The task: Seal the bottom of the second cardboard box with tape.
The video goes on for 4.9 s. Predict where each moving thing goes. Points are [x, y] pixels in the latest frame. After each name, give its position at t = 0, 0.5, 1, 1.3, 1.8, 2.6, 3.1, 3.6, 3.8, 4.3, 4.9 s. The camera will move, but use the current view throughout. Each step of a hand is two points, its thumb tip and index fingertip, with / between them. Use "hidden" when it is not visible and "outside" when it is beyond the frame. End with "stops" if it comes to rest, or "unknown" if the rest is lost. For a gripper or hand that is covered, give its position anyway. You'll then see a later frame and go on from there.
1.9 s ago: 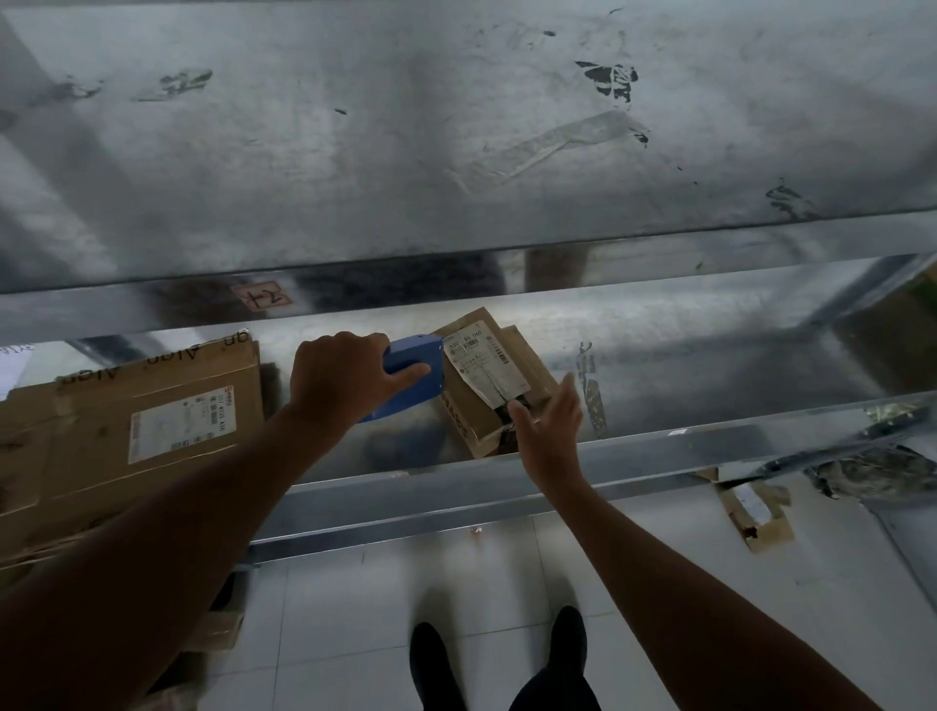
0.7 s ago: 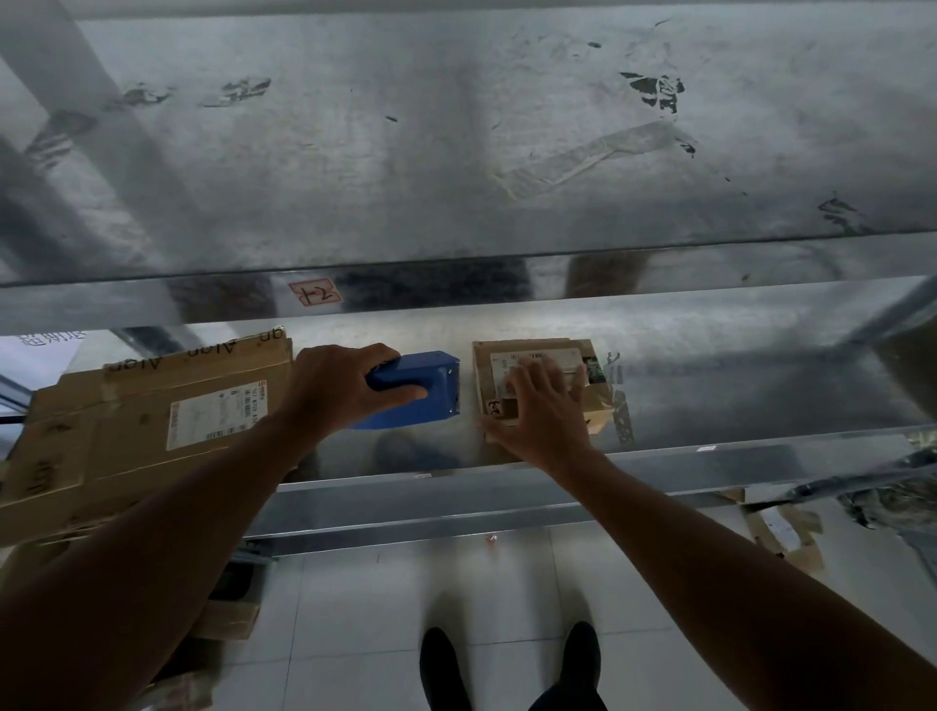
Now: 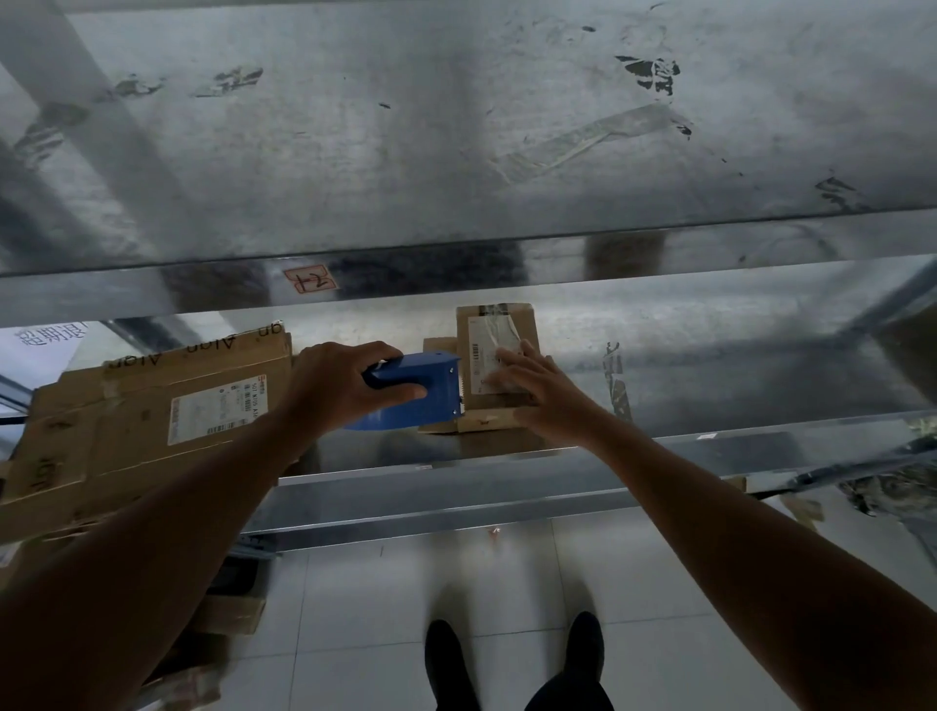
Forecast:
blue tape dispenser: [403, 391] [426, 388] [397, 393] [402, 397] [419, 395] [422, 396] [419, 395] [399, 387] [379, 389] [396, 400] [380, 382]
left hand: [414, 383]/[394, 351] [435, 384]/[419, 348] [418, 379]/[400, 348] [441, 383]/[408, 365] [460, 381]/[422, 366] [457, 377]/[424, 368] [449, 377]/[417, 368] [429, 370]/[404, 357] [409, 374]/[380, 360] [426, 381]/[380, 372] [403, 363]/[356, 363]
right hand: [511, 408]/[487, 385] [490, 381]/[485, 376] [555, 380]/[556, 390] [550, 390]/[550, 405] [564, 400]/[554, 405] [554, 392]/[554, 406] [531, 356]/[527, 334] [488, 395]/[476, 361] [489, 398]/[475, 367] [459, 390]/[464, 352] [437, 389]/[464, 341]

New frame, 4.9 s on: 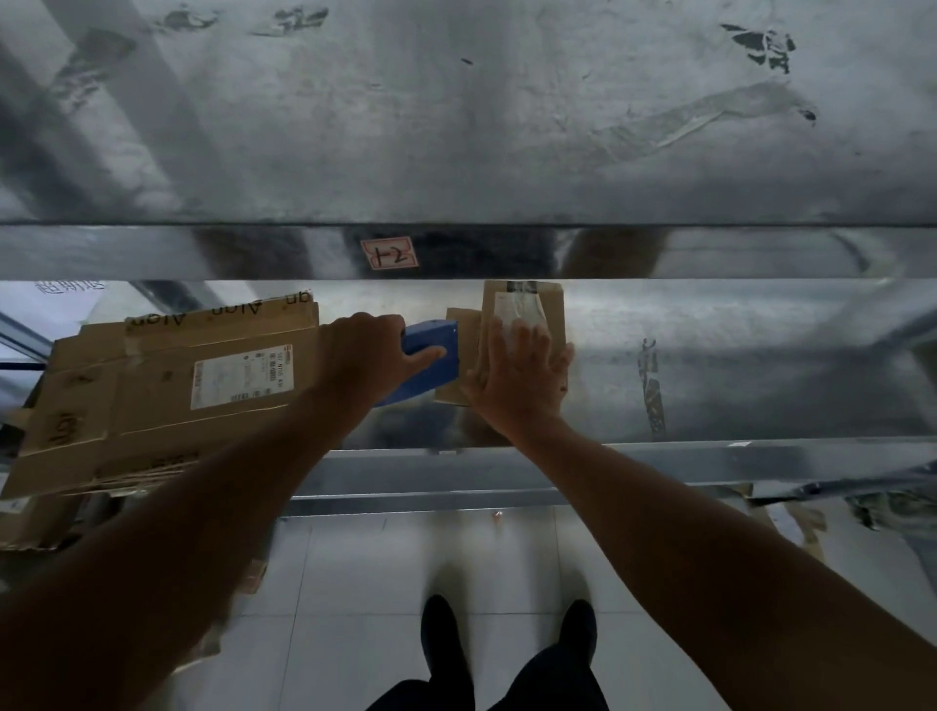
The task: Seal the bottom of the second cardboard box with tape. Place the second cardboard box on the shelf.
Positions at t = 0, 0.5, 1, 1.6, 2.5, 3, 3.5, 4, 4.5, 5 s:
blue tape dispenser: [413, 362] [406, 359] [409, 363] [399, 380] stops
small brown cardboard box: [520, 342] [526, 355] [539, 371] [639, 436] [813, 613] [693, 705] outside [742, 680] [722, 658] [776, 695]
left hand: [440, 345]/[391, 341] [428, 358]/[392, 352] [425, 372]/[396, 360] [592, 436]/[578, 417] [655, 589]/[686, 605] [527, 644]/[564, 664] [559, 679]/[584, 693] [576, 650]/[612, 659] [555, 649]/[558, 621] [656, 635]/[691, 588]
right hand: [468, 374]/[499, 326] [493, 393]/[514, 336] [508, 411]/[538, 351] [713, 449]/[653, 420] outside/[905, 639] [712, 677]/[728, 623] [758, 708]/[769, 668] [787, 679]/[824, 628] outside/[792, 606] outside/[826, 608]

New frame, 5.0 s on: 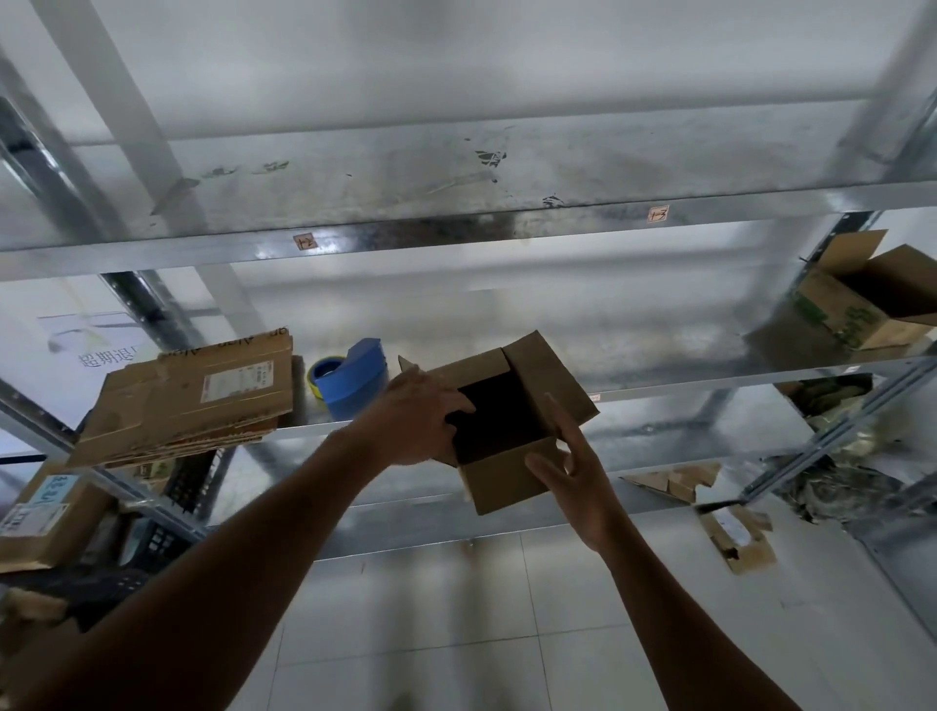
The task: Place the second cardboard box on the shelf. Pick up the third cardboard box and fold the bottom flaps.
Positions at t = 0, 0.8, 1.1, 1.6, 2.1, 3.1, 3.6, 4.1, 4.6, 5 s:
small brown cardboard box: [498, 421] [524, 410] [550, 399] [614, 415] [731, 406] [777, 323] [787, 315] [816, 302] stops
left hand: [453, 419]/[476, 401] [492, 379]/[471, 326] [533, 373]/[503, 312] [583, 369]/[583, 356] [716, 380]/[656, 355] [788, 309]/[792, 307] [799, 306]/[804, 303] [841, 283]/[812, 293] [837, 344]/[791, 329] [917, 474]/[839, 459]
right hand: [517, 452]/[541, 397] [561, 462]/[574, 419] [594, 452]/[612, 411] [703, 464]/[714, 419] [814, 460]/[826, 418] [919, 285]/[908, 282] [879, 286]/[875, 313] [911, 281]/[892, 277] [904, 324]/[829, 312] outside/[837, 399]

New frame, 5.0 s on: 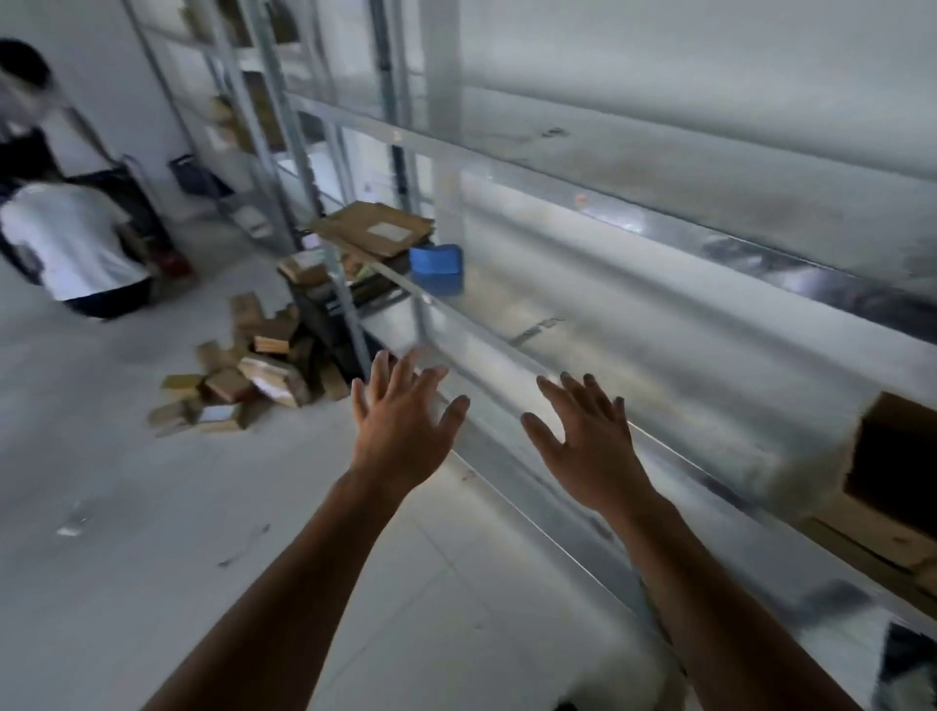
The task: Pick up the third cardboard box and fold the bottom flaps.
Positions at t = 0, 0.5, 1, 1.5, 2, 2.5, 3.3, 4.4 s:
cardboard box printed "Alan" with white label: [372, 227] [372, 227] [372, 227] [372, 227] [372, 227] [372, 227] [362, 211] [317, 231]
left hand: [463, 395]/[448, 363] [318, 359]/[303, 335] [306, 263]/[294, 253] [297, 224]/[294, 216] [332, 206]/[331, 202] [348, 210]/[342, 210] [332, 179]/[342, 188] [278, 202]/[285, 199]
right hand: [528, 413]/[539, 378] [348, 364]/[364, 335] [321, 252]/[341, 250] [312, 223]/[340, 225] [358, 229]/[377, 225] [379, 230]/[403, 227] [370, 205]/[391, 218] [346, 242]/[371, 252]

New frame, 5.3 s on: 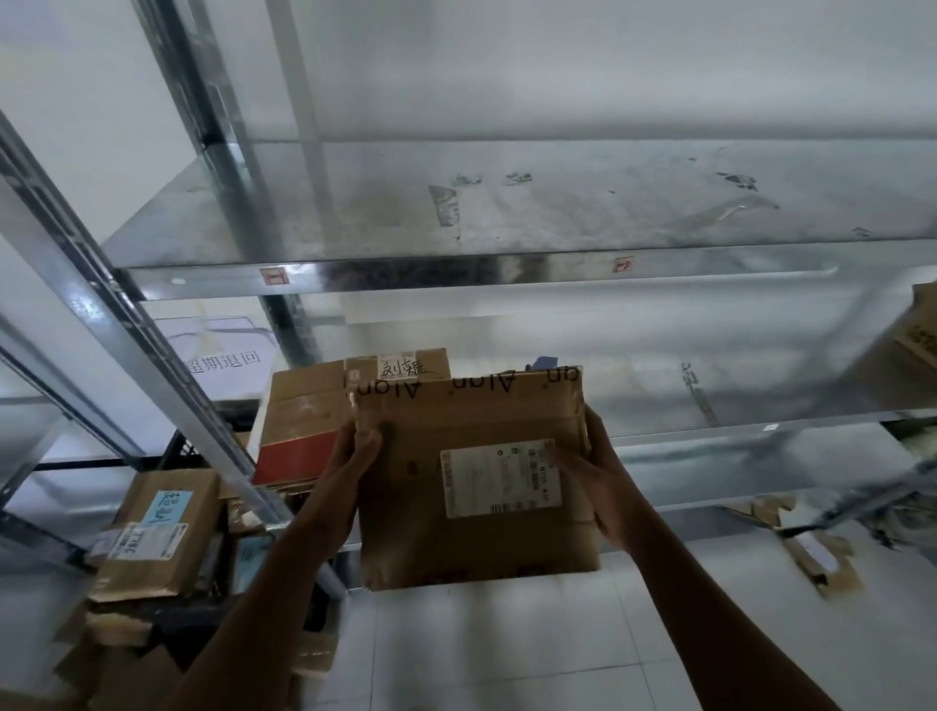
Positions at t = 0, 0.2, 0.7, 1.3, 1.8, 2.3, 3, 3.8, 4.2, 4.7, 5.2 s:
cardboard box printed "Alan" with white label: [474, 478] [487, 488] [507, 499] [523, 495] [523, 475] [522, 485] [518, 499] [676, 451] [732, 386] [693, 367] [691, 381]
left hand: [378, 433]/[382, 406] [400, 453]/[387, 419] [433, 480]/[426, 453] [442, 496]/[443, 469] [441, 499]/[418, 453] [451, 502]/[399, 429] [450, 482]/[437, 464] [620, 421]/[608, 397] [686, 355]/[671, 334] [651, 327]/[639, 317] [650, 351]/[632, 335]
right hand: [544, 452]/[560, 401] [559, 477]/[578, 413] [597, 497]/[593, 457] [621, 501]/[611, 476] [613, 502]/[645, 441] [603, 500]/[659, 434] [594, 479]/[609, 459] [783, 438]/[787, 410] [822, 366]/[821, 346] [758, 330]/[752, 320] [751, 344]/[743, 334]

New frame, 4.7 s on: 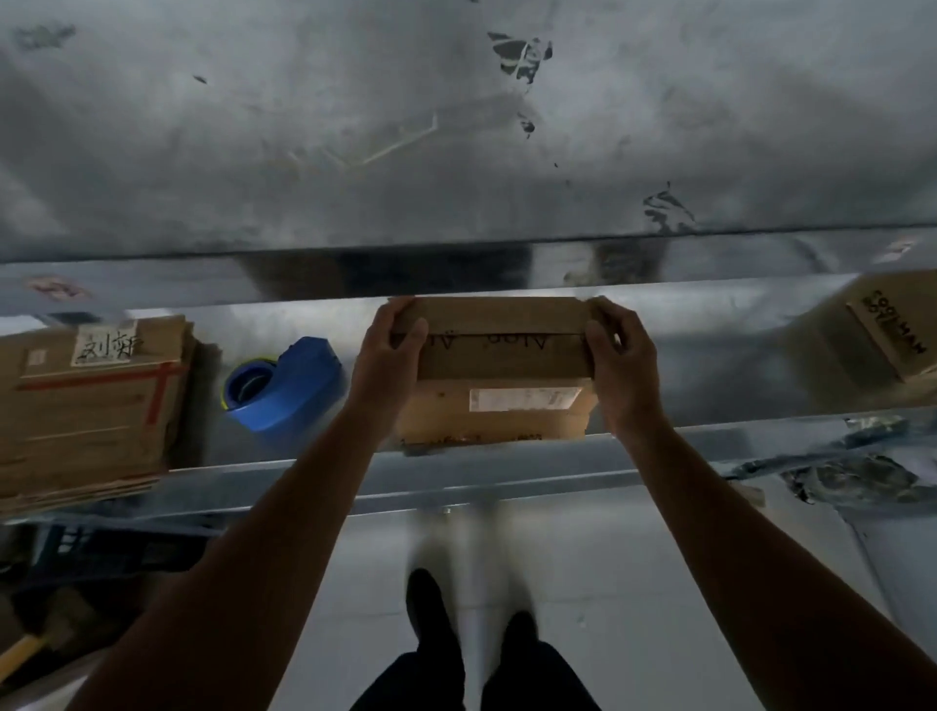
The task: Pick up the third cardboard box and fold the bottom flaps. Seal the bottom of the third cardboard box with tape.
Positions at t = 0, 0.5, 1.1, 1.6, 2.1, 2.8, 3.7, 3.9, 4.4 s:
blue tape dispenser: [284, 387] [284, 387] [284, 387] [284, 380] [290, 374] [420, 348] [419, 368] [419, 366] [420, 356]
cardboard box printed "Alan" with white label: [499, 367] [501, 382] [478, 395] [471, 394] [469, 392] [469, 400] [475, 395] stops
left hand: [417, 316]/[413, 294] [424, 348]/[410, 318] [396, 355]/[389, 330] [314, 371]/[293, 356] [304, 390]/[276, 336] [425, 382]/[423, 301] [418, 398]/[432, 326] [421, 400]/[433, 324] [436, 384]/[419, 316]
right hand: [593, 320]/[594, 300] [587, 337]/[587, 317] [506, 374]/[511, 327] [482, 394]/[492, 328] [467, 387]/[489, 328] [498, 370]/[502, 329] [477, 364]/[468, 362] [477, 361]/[470, 360] [513, 328]/[502, 339]

